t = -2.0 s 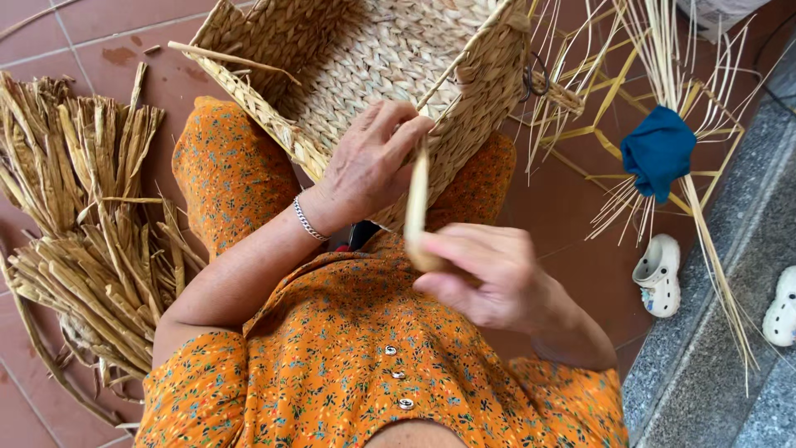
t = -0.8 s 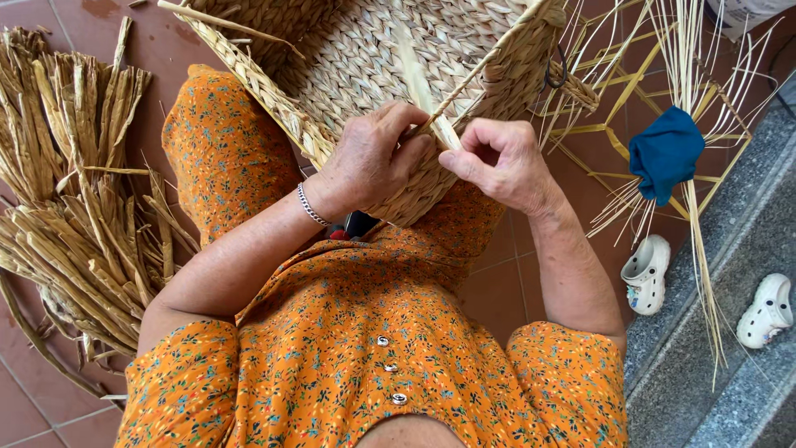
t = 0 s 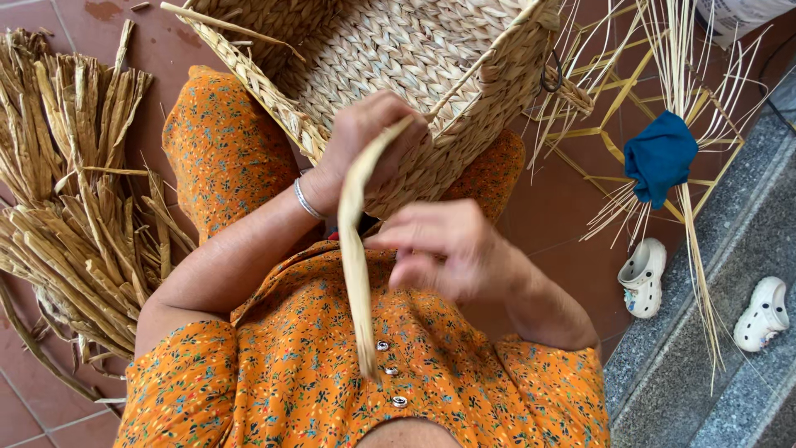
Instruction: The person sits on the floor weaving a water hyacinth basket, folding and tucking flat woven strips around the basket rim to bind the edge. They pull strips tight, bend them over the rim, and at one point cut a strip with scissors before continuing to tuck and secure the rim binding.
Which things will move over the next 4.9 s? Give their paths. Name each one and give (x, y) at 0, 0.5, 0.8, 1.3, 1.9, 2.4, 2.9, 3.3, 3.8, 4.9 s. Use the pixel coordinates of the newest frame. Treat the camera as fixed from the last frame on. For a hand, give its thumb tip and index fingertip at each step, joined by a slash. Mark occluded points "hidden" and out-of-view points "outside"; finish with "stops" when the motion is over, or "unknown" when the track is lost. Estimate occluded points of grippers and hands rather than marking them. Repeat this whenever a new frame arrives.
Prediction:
short flat hyacinth strip: (352, 236) (415, 119) (439, 99) (427, 96) (458, 162) (381, 247) (321, 65) (346, 59) (348, 61) (373, 102)
left hand: (421, 124)/(406, 119) (425, 108)/(425, 122) (424, 144)/(432, 72) (446, 122)/(423, 124) (421, 96)/(425, 99) (424, 143)/(421, 127) (317, 49)/(328, 43) outside/(272, 6) outside/(297, 44) (399, 134)/(401, 123)
right hand: (408, 266)/(395, 237) (441, 131)/(441, 85) (444, 129)/(445, 108) (444, 164)/(457, 154) (465, 199)/(483, 194) (427, 256)/(417, 248) (436, 117)/(455, 113) (427, 128)/(450, 114) (416, 134)/(443, 128) (414, 139)/(437, 134)

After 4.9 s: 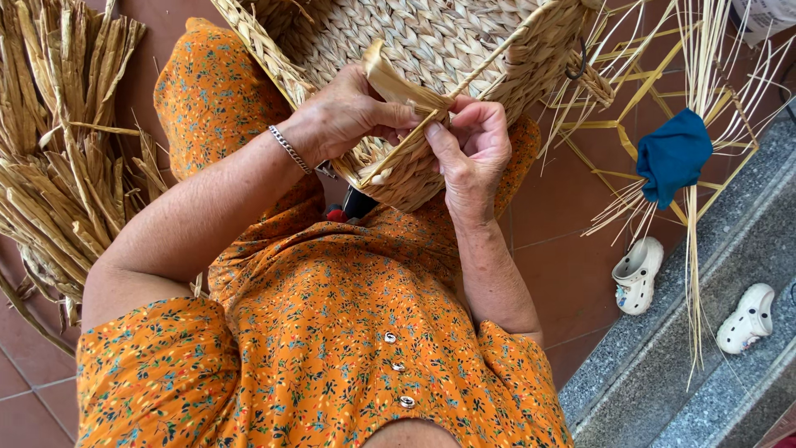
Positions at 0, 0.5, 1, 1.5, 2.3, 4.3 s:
short flat hyacinth strip: (392, 81) (394, 67) (413, 103) (450, 180) (433, 175) (385, 49)
left hand: (417, 118)/(419, 105) (410, 112)/(414, 96) (425, 122)/(427, 99) (420, 124)/(428, 105) (419, 134)/(420, 110) outside/(341, 21)
right hand: (434, 126)/(459, 122) (427, 135)/(441, 124) (463, 188)/(474, 192) (480, 245)/(491, 224) (436, 188)/(432, 216) (429, 141)/(426, 125)

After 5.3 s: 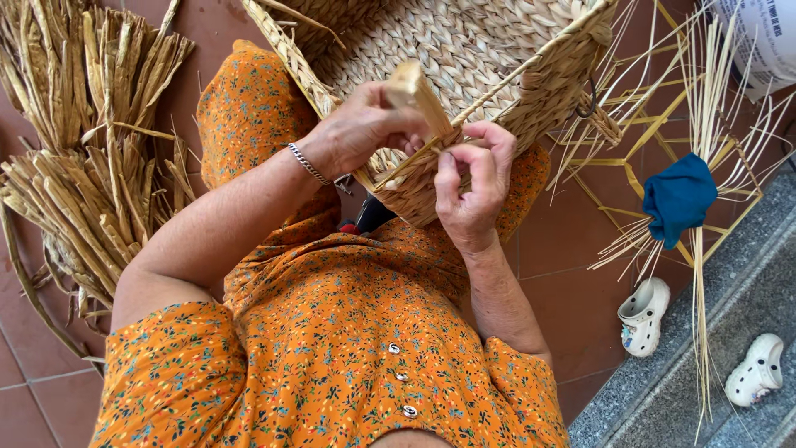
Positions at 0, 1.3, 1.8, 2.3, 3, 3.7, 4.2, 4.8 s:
woven water hyacinth basket: (435, 68) (436, 81) (441, 72) (446, 72) (459, 78) (453, 78) (441, 72) (445, 69)
short flat hyacinth strip: (417, 90) (427, 206) (412, 227) (374, 76) (389, 71) (407, 111) (409, 115) (427, 188)
left hand: (423, 121)/(429, 111) (423, 152)/(419, 144) (426, 173)/(433, 151) (362, 51)/(354, 47) (351, 48)/(357, 36) (415, 147)/(420, 125) (412, 140)/(422, 121) (412, 146)/(429, 125)
right hand: (448, 155)/(455, 155) (420, 214)/(433, 235) (470, 133)/(486, 112) (440, 123)/(453, 109) (421, 183)/(426, 144) (423, 187)/(423, 155) (418, 162)/(432, 152) (448, 252)/(455, 253)

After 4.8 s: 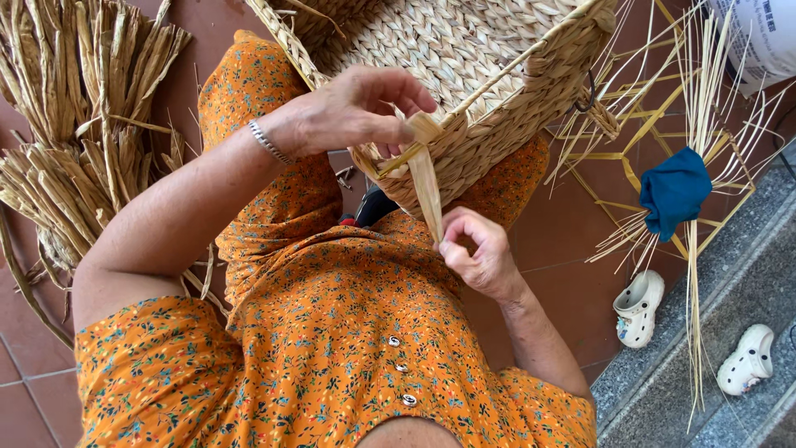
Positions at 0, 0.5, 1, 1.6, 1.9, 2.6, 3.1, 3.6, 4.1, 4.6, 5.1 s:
woven water hyacinth basket: (442, 60) (442, 66) (433, 74) (436, 59) (443, 52) (454, 59) (450, 61) (447, 62) stops
short flat hyacinth strip: (424, 180) (428, 208) (406, 212) (401, 208) (367, 66) (372, 94) (383, 98) (385, 110) (390, 113) (383, 115) (401, 173)
left hand: (409, 138)/(426, 116) (418, 155)/(417, 120) (425, 152)/(404, 152) (399, 172)/(419, 121) (394, 96)/(381, 40) (336, 59)/(326, 53) (380, 121)/(391, 95) (388, 137)/(392, 110) (393, 145)/(395, 120) (389, 147)/(390, 113) (388, 151)/(402, 133)
right hand: (445, 245)/(452, 246) (419, 198)/(421, 203) (400, 208)/(408, 222) (395, 227)/(424, 228) (416, 142)/(427, 115) (403, 175)/(399, 154) (395, 176)/(398, 156) (391, 178)/(391, 156) (392, 174)/(392, 156) (395, 158)/(405, 151) (428, 228)/(435, 225)

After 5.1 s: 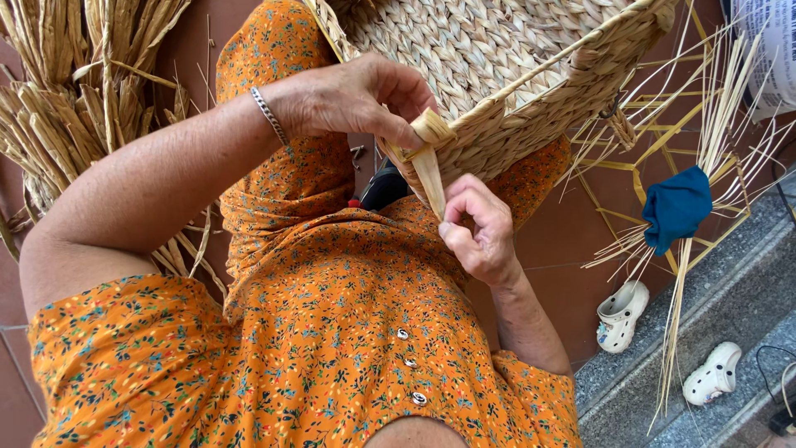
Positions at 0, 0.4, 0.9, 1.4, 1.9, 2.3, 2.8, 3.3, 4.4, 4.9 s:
woven water hyacinth basket: (491, 56) (487, 64) (478, 69) (481, 60) (498, 49) (495, 53) (492, 59) stops
short flat hyacinth strip: (428, 168) (427, 191) (415, 189) (391, 191) (393, 107) (386, 117) (391, 121) (400, 123) (415, 120) (439, 163)
left hand: (419, 145)/(435, 127) (412, 155)/(424, 134) (420, 149)/(417, 133) (415, 161)/(417, 127) (393, 97)/(391, 68) (363, 133)/(362, 87) (370, 108)/(373, 95) (398, 129)/(403, 107) (415, 136)/(433, 106) (401, 146)/(422, 125)
right hand: (448, 228)/(455, 226) (450, 221)/(448, 212) (404, 209)/(417, 224) (372, 234)/(402, 234) (403, 161)/(431, 138) (410, 156)/(432, 138) (404, 159)/(428, 138) (402, 161)/(427, 145) (417, 151)/(435, 141) (463, 203)/(471, 208)

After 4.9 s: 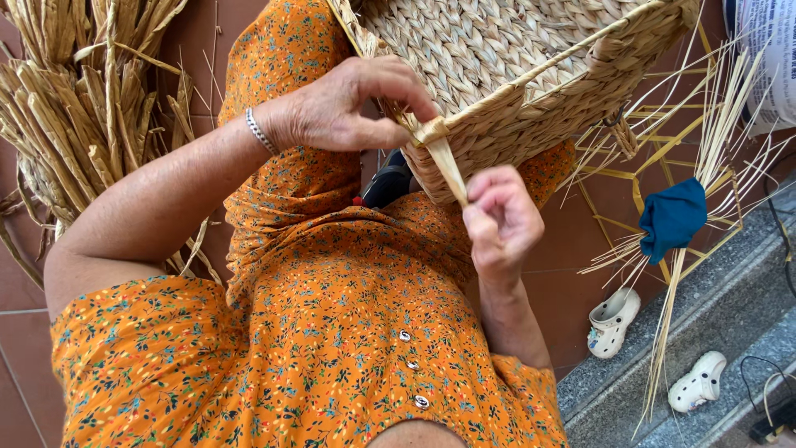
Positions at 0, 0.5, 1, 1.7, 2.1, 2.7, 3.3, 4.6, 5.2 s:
woven water hyacinth basket: (504, 60) (500, 61) (487, 77) (494, 24) (453, 68) (393, 88) (391, 101) (397, 103) (392, 110)
short flat hyacinth strip: (445, 162) (438, 169) (430, 195) (210, 187) stops
long hyacinth strip: hidden hidden hidden hidden hidden (564, 197) (497, 176) (669, 274) (619, 296)
left hand: (408, 143)/(429, 122) (429, 151)/(429, 125) (421, 156)/(414, 136) (413, 130)/(405, 85) (310, 132)/(299, 113) (254, 117)/(287, 43) (435, 179)/(436, 152) (452, 134)/(432, 149) (442, 174)/(440, 170)
right hand: (467, 203)/(475, 209) (439, 182)/(433, 196) (388, 199)/(406, 219) (414, 173)/(481, 140) (395, 225)/(416, 206) (470, 188)/(498, 169) (503, 174)/(519, 173) (610, 250)/(632, 190) (517, 193)/(533, 196)

